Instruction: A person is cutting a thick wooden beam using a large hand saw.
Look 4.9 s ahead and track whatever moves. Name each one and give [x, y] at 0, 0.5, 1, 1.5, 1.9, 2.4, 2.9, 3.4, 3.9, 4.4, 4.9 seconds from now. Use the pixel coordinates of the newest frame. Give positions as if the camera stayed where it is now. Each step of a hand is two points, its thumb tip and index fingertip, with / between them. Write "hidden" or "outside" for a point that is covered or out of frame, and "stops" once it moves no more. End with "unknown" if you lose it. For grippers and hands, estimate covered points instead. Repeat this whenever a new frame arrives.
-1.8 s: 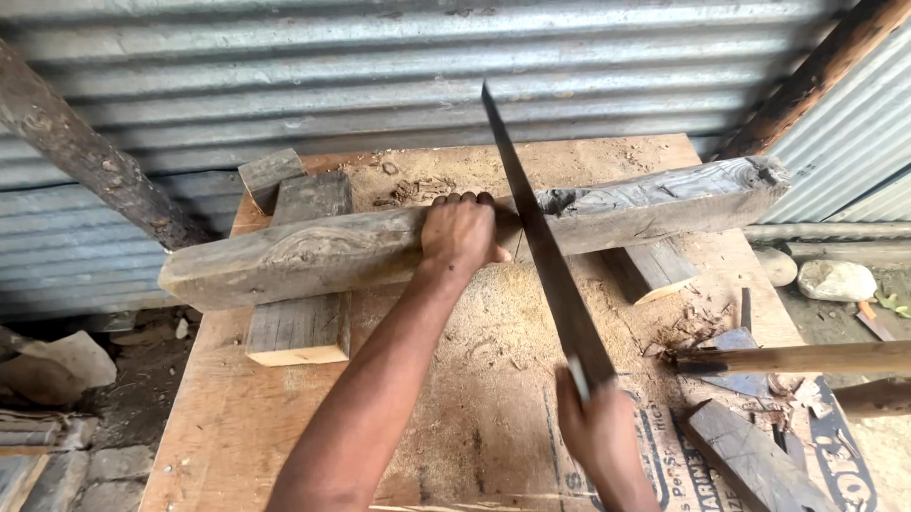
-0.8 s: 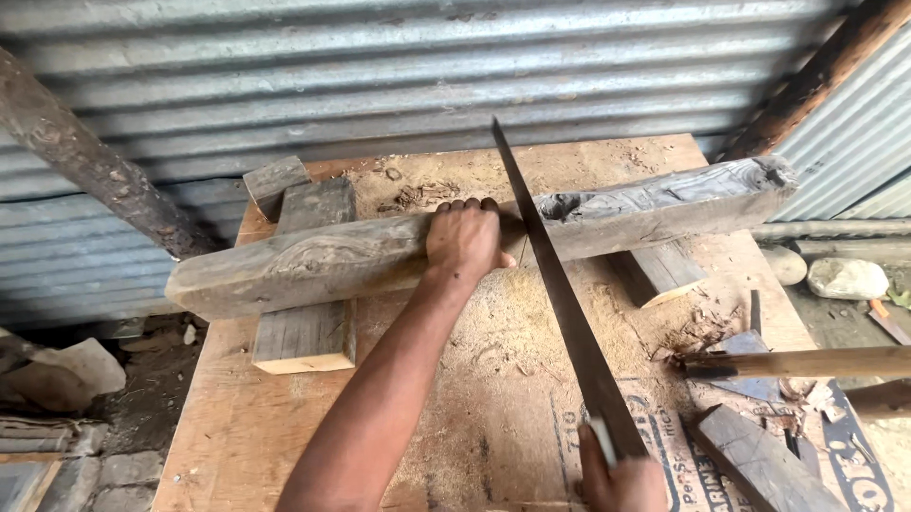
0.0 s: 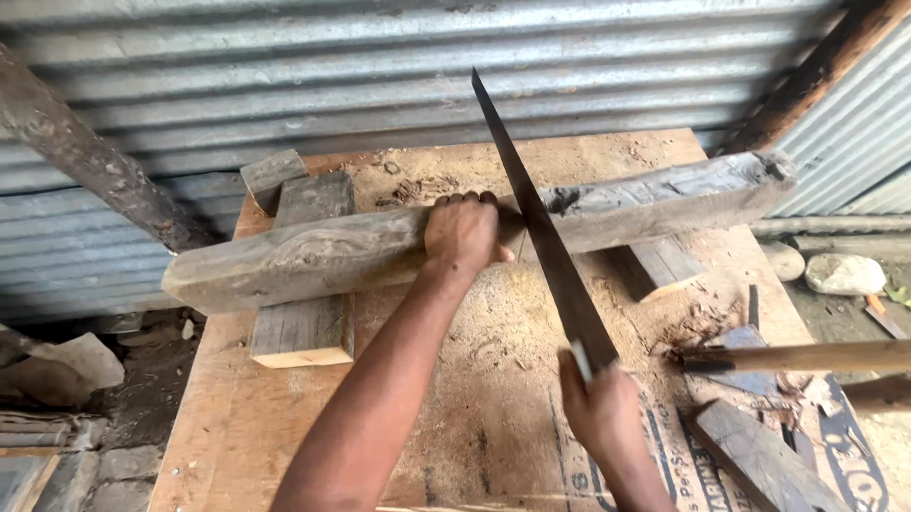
large hand saw: [544, 242] [544, 234] [553, 273] [557, 287] [544, 247] [533, 206] [546, 253] [555, 279] [548, 268] [547, 256] [535, 222]
left hand: [506, 260]/[475, 244] [502, 256]/[475, 242] [496, 253]/[477, 239] [509, 260]/[474, 236] [481, 228]/[476, 239] [497, 258]/[478, 218] [509, 261]/[474, 233] [499, 253]/[476, 235] [509, 257]/[476, 241] [490, 239]/[477, 240] [473, 229]/[473, 242]
right hand: [564, 365]/[569, 411] [561, 347]/[564, 394] [567, 392]/[587, 437] [567, 412]/[580, 478] [559, 362]/[554, 398] [533, 320]/[542, 347] [559, 380]/[566, 436] [564, 411]/[578, 479] [563, 390]/[564, 400] [560, 382]/[561, 403] [548, 341]/[553, 388]

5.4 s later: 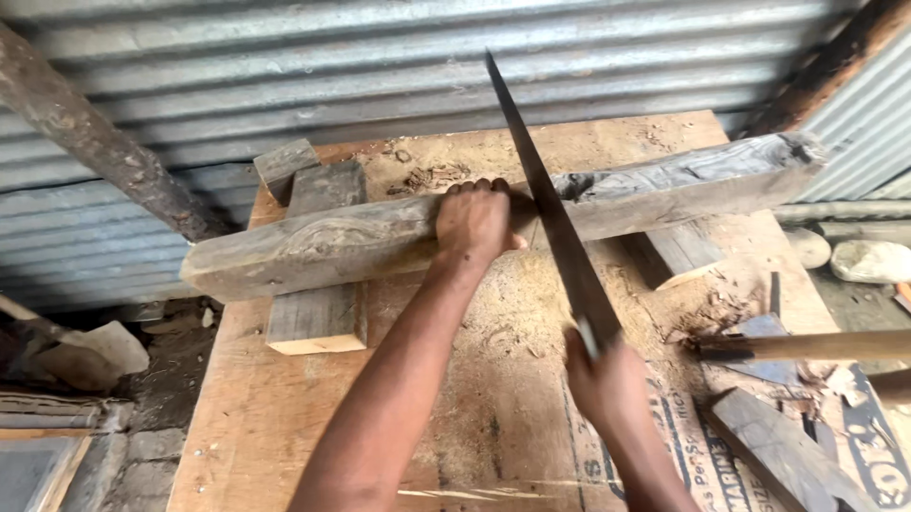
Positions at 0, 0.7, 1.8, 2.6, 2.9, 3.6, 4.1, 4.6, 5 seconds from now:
large hand saw: [554, 220] [543, 194] [553, 217] [558, 234] [567, 262] [556, 223] [566, 257] [567, 264] [564, 248]
left hand: [499, 228]/[487, 230] [514, 241]/[486, 227] [516, 242]/[488, 228] [520, 244]/[489, 232] [519, 243]/[490, 201] [519, 243]/[490, 228] [520, 243]/[487, 229] [517, 245]/[491, 229] [515, 237]/[490, 229]
right hand: [567, 335]/[574, 377] [556, 302]/[562, 324] [568, 331]/[568, 350] [572, 353]/[569, 386] [585, 384]/[582, 418] [571, 339]/[570, 361] [578, 373]/[578, 400] [587, 380]/[582, 419] [577, 366]/[576, 392]

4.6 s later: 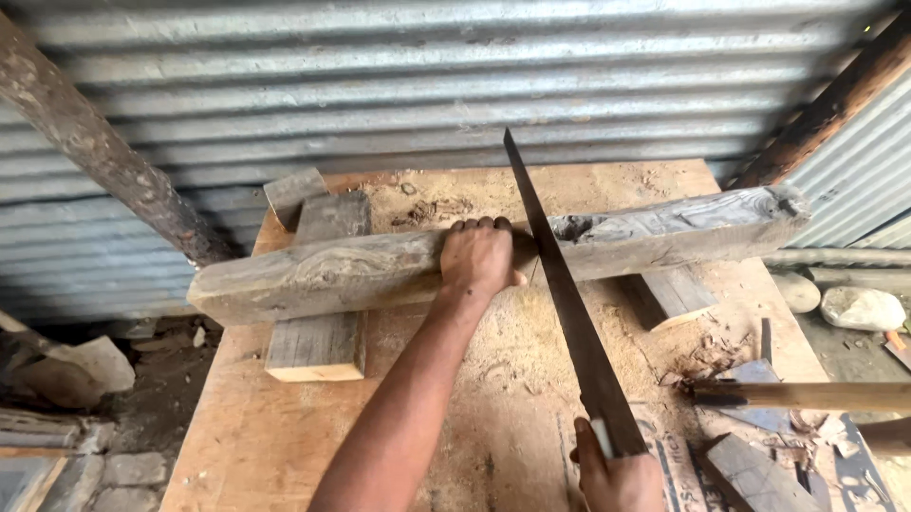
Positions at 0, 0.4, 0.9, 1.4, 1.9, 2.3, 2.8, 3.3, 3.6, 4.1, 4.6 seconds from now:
large hand saw: [567, 302] [563, 286] [558, 265] [547, 242] [557, 258] [569, 301] [557, 258] [556, 249] [569, 292] [568, 305] [561, 284]
left hand: [518, 281]/[493, 264] [516, 272]/[492, 264] [517, 274]/[490, 261] [493, 253]/[490, 263] [513, 272]/[490, 261] [509, 256]/[492, 260] [508, 273]/[492, 264] [510, 264]/[491, 257] [522, 277]/[491, 257] [511, 267]/[491, 265] [524, 284]/[499, 233]
right hand: [585, 420]/[578, 459] [575, 404]/[574, 431] [571, 382]/[573, 402] [559, 350]/[562, 375] [571, 371]/[569, 386] [587, 425]/[589, 408] [584, 408]/[588, 381] [582, 355]/[576, 359] [591, 423]/[596, 442] [575, 430]/[582, 439] [565, 402]/[587, 453]

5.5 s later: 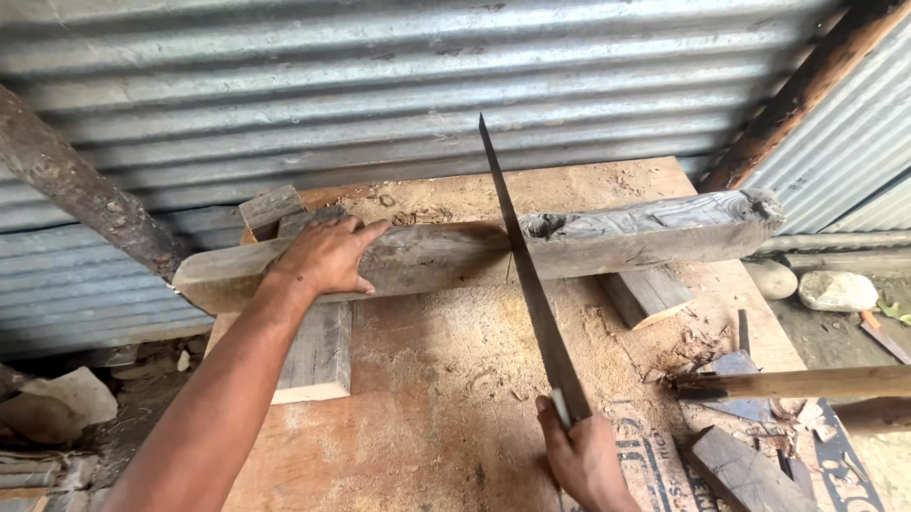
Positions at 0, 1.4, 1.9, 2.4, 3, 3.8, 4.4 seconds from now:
large hand saw: [531, 284] [514, 233] [514, 217] [517, 234] [524, 259] stops
left hand: [375, 298]/[391, 220] [498, 275]/[465, 257] [488, 278]/[471, 237] [495, 279]/[465, 260] [500, 269]/[468, 248] [497, 274]/[467, 252] [494, 274]/[469, 248]
right hand: [546, 404]/[542, 426] [522, 330]/[539, 316] [515, 317]/[523, 324] [524, 334]/[540, 321] [536, 361]/[547, 373] [532, 371]/[534, 385] [536, 370]/[531, 387]

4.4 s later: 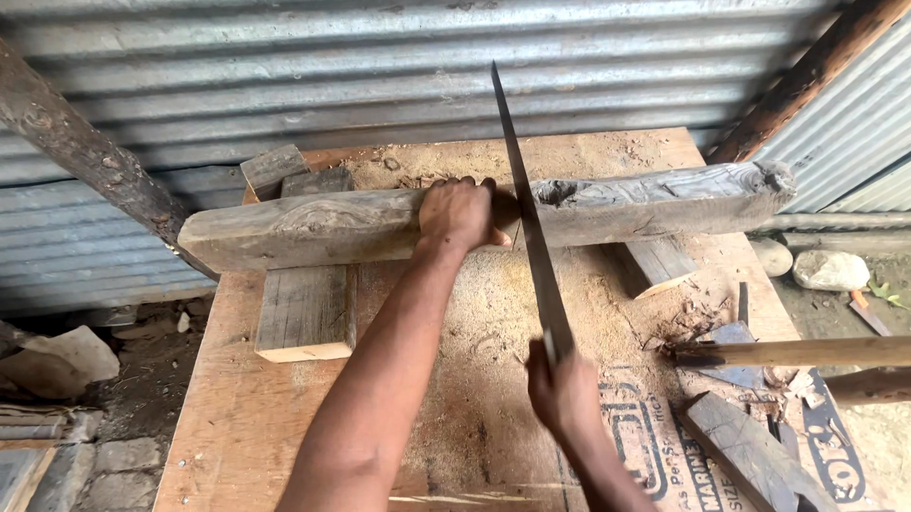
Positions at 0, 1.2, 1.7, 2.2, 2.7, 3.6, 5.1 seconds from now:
large hand saw: [531, 228] [541, 263] [539, 254] [541, 258] [540, 259] [527, 201] [531, 213]
right hand: [542, 337]/[536, 353] [548, 377]/[547, 408] [542, 366]/[539, 404] [542, 370]/[540, 381] [544, 366]/[546, 380] [534, 313]/[532, 335] [539, 322]/[535, 351]

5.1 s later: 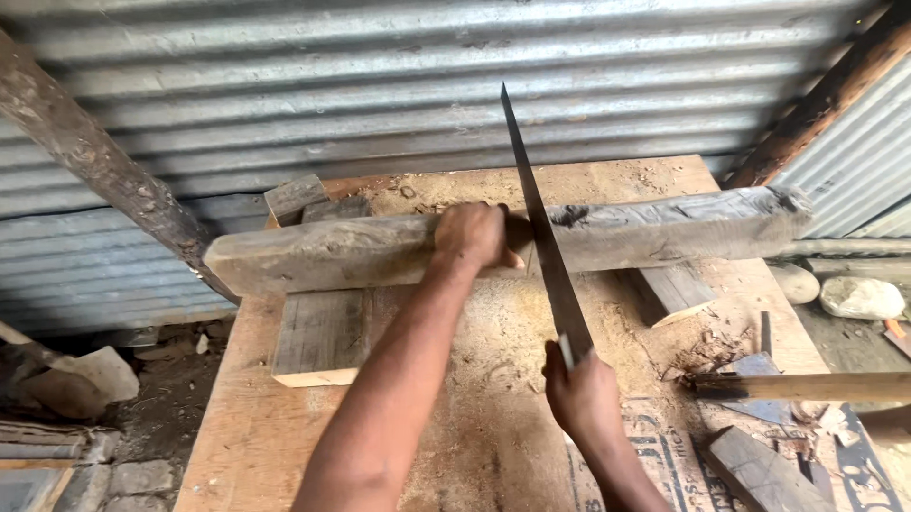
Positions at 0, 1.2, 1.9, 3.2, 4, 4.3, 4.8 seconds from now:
large hand saw: [544, 239] [534, 204] [542, 253] [543, 219] [559, 283] [545, 233] [544, 225]
left hand: [520, 263]/[486, 239] [505, 270]/[498, 202] [481, 263]/[493, 229] [515, 265]/[490, 231] [523, 262]/[485, 237] [511, 258]/[490, 225] [523, 258]/[483, 230]
right hand: [553, 349]/[549, 378] [532, 310]/[536, 327] [552, 360]/[546, 388] [546, 329]/[550, 350] [564, 403]/[579, 452] [542, 344]/[557, 351] [555, 341]/[561, 362]

